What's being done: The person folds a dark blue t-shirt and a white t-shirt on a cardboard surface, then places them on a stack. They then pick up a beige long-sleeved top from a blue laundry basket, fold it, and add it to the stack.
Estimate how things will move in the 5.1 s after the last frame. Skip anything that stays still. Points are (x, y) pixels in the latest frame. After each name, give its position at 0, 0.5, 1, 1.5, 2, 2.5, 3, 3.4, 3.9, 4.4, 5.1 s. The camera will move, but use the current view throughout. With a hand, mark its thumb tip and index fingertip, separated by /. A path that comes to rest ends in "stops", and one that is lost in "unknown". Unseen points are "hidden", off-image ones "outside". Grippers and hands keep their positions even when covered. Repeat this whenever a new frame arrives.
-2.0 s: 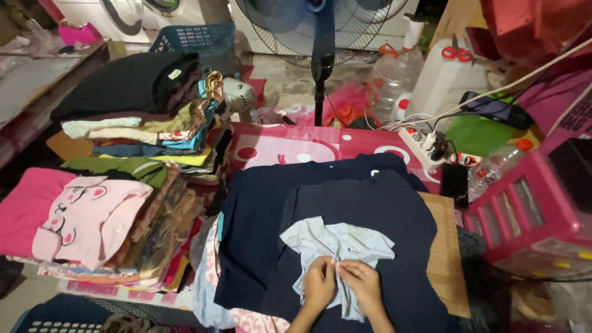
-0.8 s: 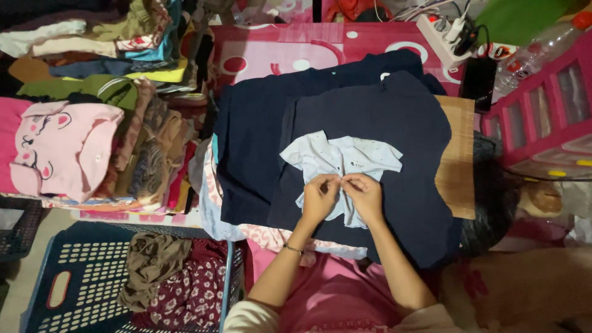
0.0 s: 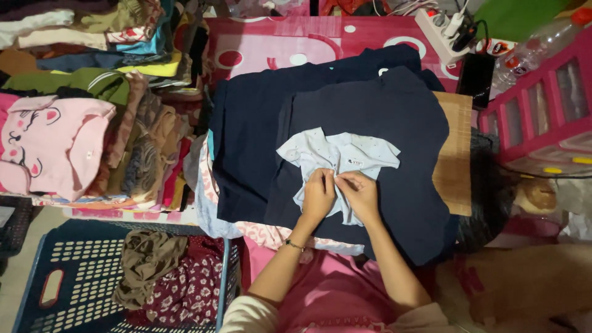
small pale blue-white shirt: (338, 165) (342, 164) (340, 167) (340, 163) (339, 165) (338, 164) (338, 163) (339, 164) (365, 129) (344, 151) (365, 118)
left hand: (330, 172)/(329, 174) (326, 193)/(329, 188) (331, 197)/(329, 192) (334, 182)/(332, 180) (339, 184)/(337, 180) (336, 187)/(337, 185) (330, 186)/(334, 192) (310, 129)/(294, 118) (272, 119)/(269, 113) (252, 146)/(248, 138) (276, 115)/(271, 112)
right hand: (337, 180)/(337, 177) (331, 195)/(349, 188) (356, 192)/(355, 195) (351, 188)/(348, 185) (349, 187)/(344, 181) (345, 190)/(344, 185) (340, 190)/(338, 188) (368, 132)/(375, 117) (420, 92)/(418, 83) (427, 89)/(425, 82) (444, 78)/(446, 66)

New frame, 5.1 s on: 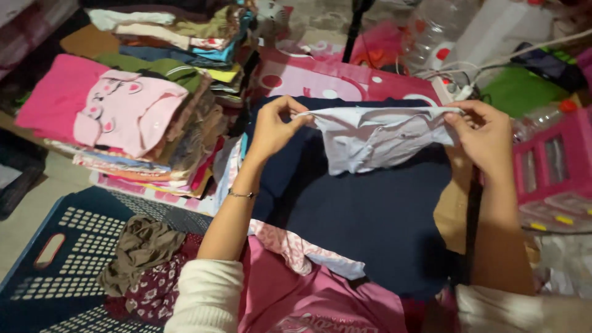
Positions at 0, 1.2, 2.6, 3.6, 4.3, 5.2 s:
small pale blue-white shirt: (381, 135) (364, 232) (363, 202) (331, 211) (367, 174) (375, 183)
left hand: (309, 117)/(305, 114) (309, 253)/(308, 249) (318, 192)/(323, 188) (263, 153)/(267, 131) (364, 268)/(369, 265) (315, 189)/(321, 185)
right hand: (449, 115)/(451, 107) (428, 230)/(423, 225) (407, 196)/(406, 190) (417, 194)/(417, 191) (431, 156)/(428, 144) (379, 247)/(376, 244)

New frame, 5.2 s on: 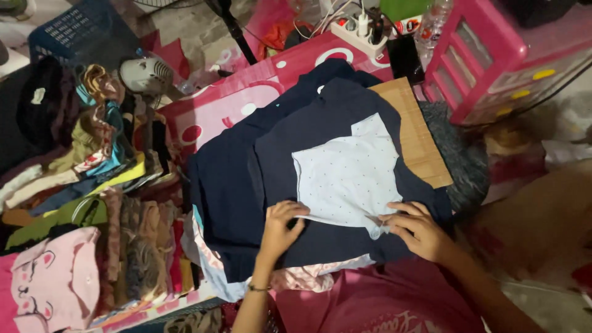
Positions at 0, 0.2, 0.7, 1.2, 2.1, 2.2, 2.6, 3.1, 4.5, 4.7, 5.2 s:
small pale blue-white shirt: (350, 178) (353, 172) (362, 180) (357, 184) (353, 186) (354, 187) (358, 186) (355, 185) (139, 291) (26, 295) (58, 288)
left hand: (302, 219)/(305, 211) (307, 202)/(308, 200) (312, 185)/(304, 176) (309, 166)/(304, 163) (302, 175)/(301, 166) (310, 174)/(305, 169) (310, 176)/(306, 174) (404, 216)/(399, 196) outside outside outside
right hand: (390, 232)/(386, 230) (392, 191)/(395, 195) (407, 164)/(413, 162) (384, 129)/(388, 126) (390, 151)/(391, 144) (381, 153)/(384, 139) (385, 153)/(389, 142) (403, 158)/(376, 160) (118, 224)/(112, 213) outside outside/(14, 264)

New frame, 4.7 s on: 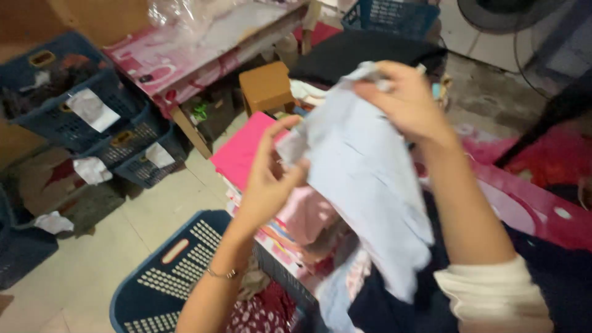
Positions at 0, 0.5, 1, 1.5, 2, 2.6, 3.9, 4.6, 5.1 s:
small pale blue-white shirt: (365, 171) (294, 152) (298, 147) (299, 152) (292, 141) (294, 146) (294, 147) (296, 128) (296, 128)
left hand: (308, 163)/(296, 120) (257, 128)/(249, 114) (253, 124)/(248, 128) (249, 122)/(247, 125) (264, 96)/(265, 98) (279, 109)/(277, 111) (280, 109)/(279, 108) (420, 277)/(421, 274) (426, 291)/(430, 268)
right hand: (358, 91)/(357, 86) (288, 103)/(287, 109) (286, 105)/(290, 115) (285, 109)/(284, 112) (319, 122)/(330, 131) (330, 141)/(333, 134) (338, 145)/(340, 145) (426, 256)/(428, 250) (441, 280)/(448, 268)

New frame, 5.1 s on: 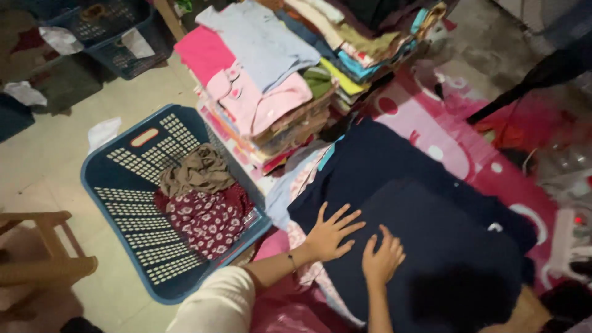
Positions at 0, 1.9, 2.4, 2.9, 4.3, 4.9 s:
beige long-sleeved top: (196, 170) (176, 172) (152, 174) (280, 215) (426, 235) (421, 225)
left hand: (353, 243)/(363, 223) (198, 193)/(197, 190) (186, 181)/(179, 180) (238, 249)/(244, 230) (340, 188)/(343, 166) (387, 235)/(394, 214)

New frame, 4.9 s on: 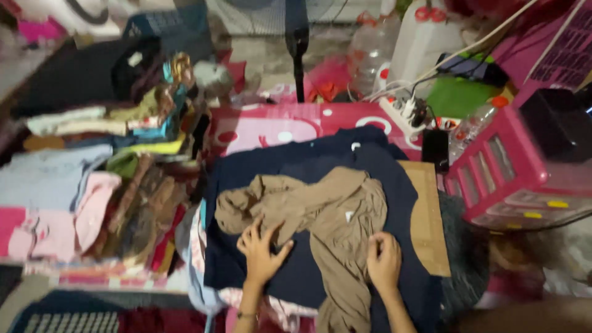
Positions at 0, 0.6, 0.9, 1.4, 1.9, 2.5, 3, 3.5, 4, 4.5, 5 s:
beige long-sleeved top: (324, 211) (325, 241) (320, 277) (302, 277) (309, 276) (302, 237) (310, 245) (339, 257) (344, 278) (342, 260) (387, 237)
left hand: (291, 243)/(280, 223) (154, 227)/(154, 225) (35, 283)/(41, 277) (121, 260)/(118, 258) (283, 313)/(286, 311) (220, 186)/(218, 183) (354, 308)/(345, 294) outside (305, 291)/(314, 309) (290, 287)/(303, 259) (242, 254)/(284, 199)
right hand: (370, 240)/(375, 240) (458, 228)/(460, 232) (473, 144)/(475, 146) (383, 205)/(384, 204) (341, 265)/(343, 255) (366, 206)/(368, 205) (336, 256)/(345, 273) (388, 253)/(366, 239) (383, 285)/(371, 251) (414, 270)/(373, 246) (526, 221)/(476, 180)

